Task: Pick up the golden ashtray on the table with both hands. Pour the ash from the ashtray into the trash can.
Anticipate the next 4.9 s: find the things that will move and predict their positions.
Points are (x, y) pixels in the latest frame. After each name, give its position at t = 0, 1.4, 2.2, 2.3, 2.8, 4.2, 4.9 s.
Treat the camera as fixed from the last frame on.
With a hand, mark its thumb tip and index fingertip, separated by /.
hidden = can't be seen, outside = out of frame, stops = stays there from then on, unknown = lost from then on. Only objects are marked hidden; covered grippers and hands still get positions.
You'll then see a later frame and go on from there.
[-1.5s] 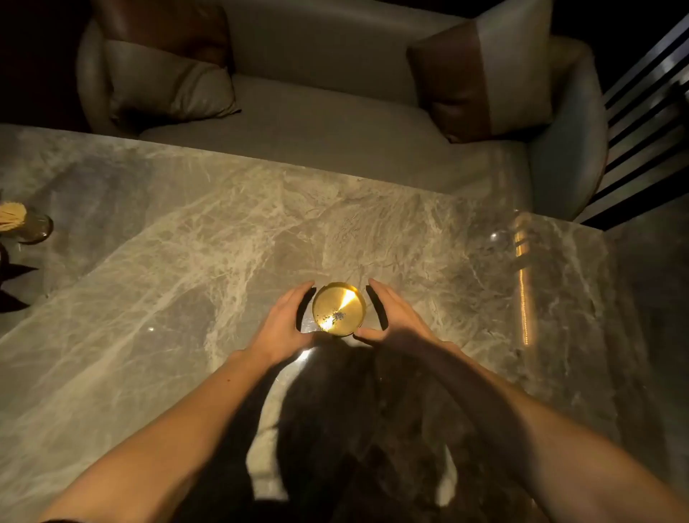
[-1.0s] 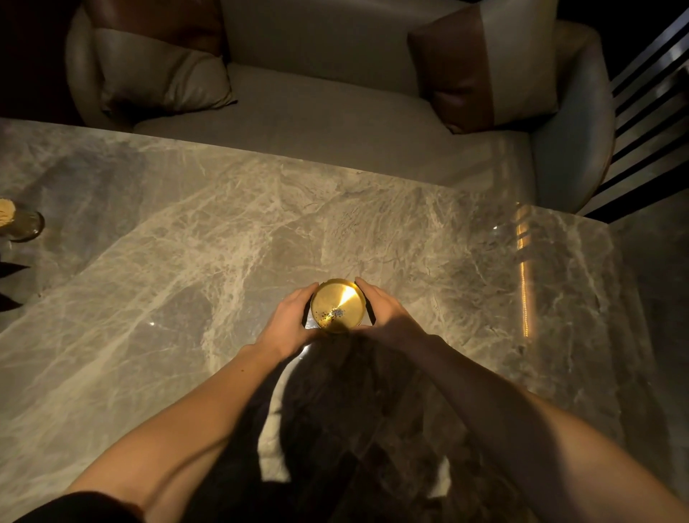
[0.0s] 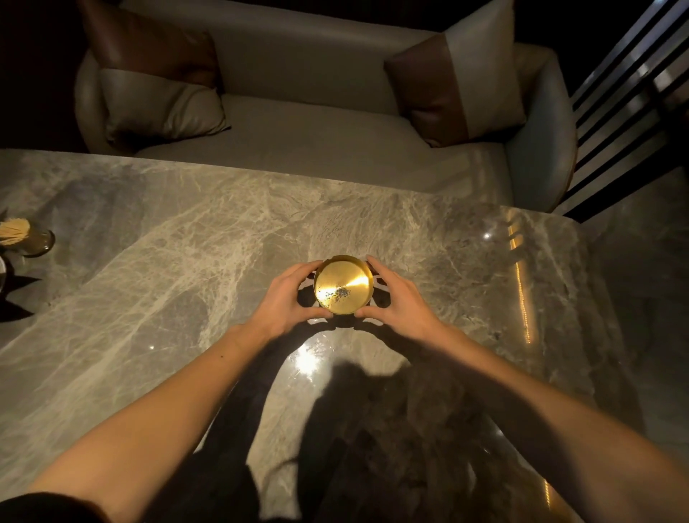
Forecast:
golden ashtray: (343, 285) (503, 320) (645, 339) outside outside (656, 388) (607, 390)
left hand: (336, 318)/(326, 264) (497, 362)/(475, 287) (652, 383)/(621, 314) outside/(662, 325) outside (669, 408)/(630, 375) (619, 402)/(597, 385)
right hand: (352, 316)/(367, 258) (516, 356)/(543, 285) (676, 379)/(672, 308) outside outside (679, 407)/(658, 376) (625, 399)/(607, 380)

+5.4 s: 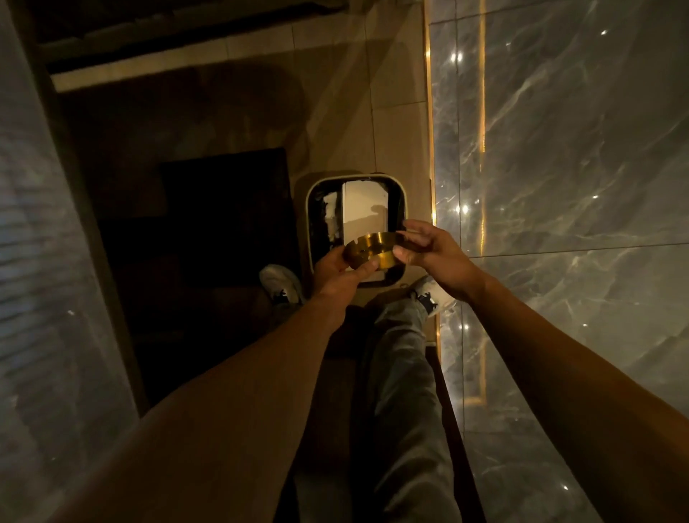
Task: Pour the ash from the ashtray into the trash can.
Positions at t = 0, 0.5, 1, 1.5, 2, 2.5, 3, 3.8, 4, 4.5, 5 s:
golden ashtray: (374, 251) (368, 248) (364, 245) (363, 241) (363, 235) (367, 235) (364, 235) (368, 237) (370, 242) (372, 248) (381, 247)
left hand: (377, 262)/(364, 247) (366, 247)/(361, 245) (356, 235)/(353, 245) (351, 224)/(350, 244) (349, 238)/(344, 225) (352, 245)/(346, 226) (352, 245)/(347, 227) (348, 223)/(345, 235) (352, 229)/(351, 244) (356, 267)/(361, 247) (360, 272)/(364, 247)
right hand: (396, 255)/(403, 228) (383, 243)/(393, 240) (375, 239)/(379, 241) (378, 231)/(381, 232) (378, 236)/(376, 224) (377, 232)/(377, 222) (376, 233)/(373, 223) (388, 232)/(389, 227) (391, 233)/(393, 235) (390, 264)/(391, 245) (398, 273)/(411, 233)

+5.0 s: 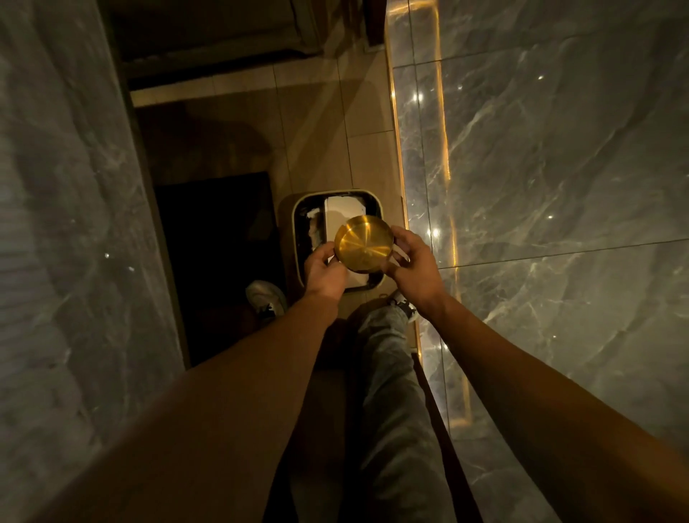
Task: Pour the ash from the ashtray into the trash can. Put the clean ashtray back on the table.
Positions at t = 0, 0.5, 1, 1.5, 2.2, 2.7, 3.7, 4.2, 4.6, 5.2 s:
golden ashtray: (364, 244) (373, 216) (236, 146) hidden hidden hidden hidden hidden hidden hidden
left hand: (347, 266)/(349, 244) (355, 260)/(336, 215) (229, 269)/(138, 149) unknown
right hand: (380, 265)/(389, 231) (389, 252)/(410, 200) (280, 246)/(328, 80) unknown

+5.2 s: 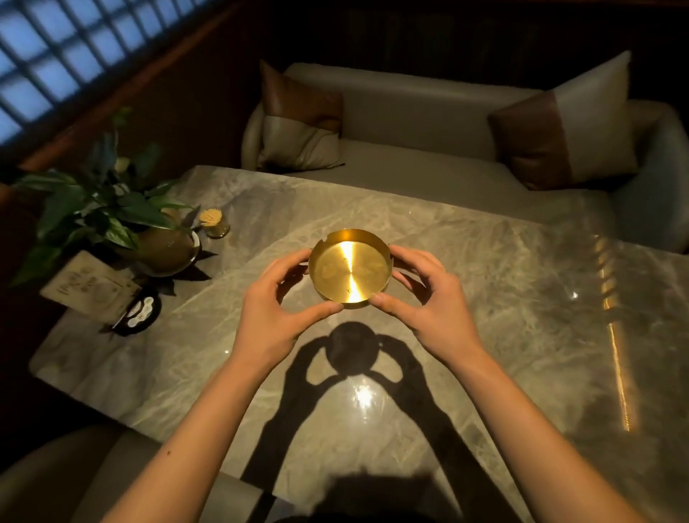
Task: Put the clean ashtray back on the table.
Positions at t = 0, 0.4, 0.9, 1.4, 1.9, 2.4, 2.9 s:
golden ashtray: (350, 267) (350, 274) (195, 250) (81, 284) (59, 316) (73, 337) (84, 357)
left hand: (343, 309)/(317, 250) (338, 310)/(318, 254) (180, 281)/(175, 236) (72, 324)/(65, 281) (45, 351)/(37, 311) (58, 370)/(53, 334) (73, 390)/(69, 354)
right hand: (370, 300)/(385, 247) (363, 304)/(380, 255) (203, 278)/(226, 240) (80, 308)/(96, 267) (65, 337)/(89, 299) (78, 359)/(102, 321) (84, 376)/(107, 342)

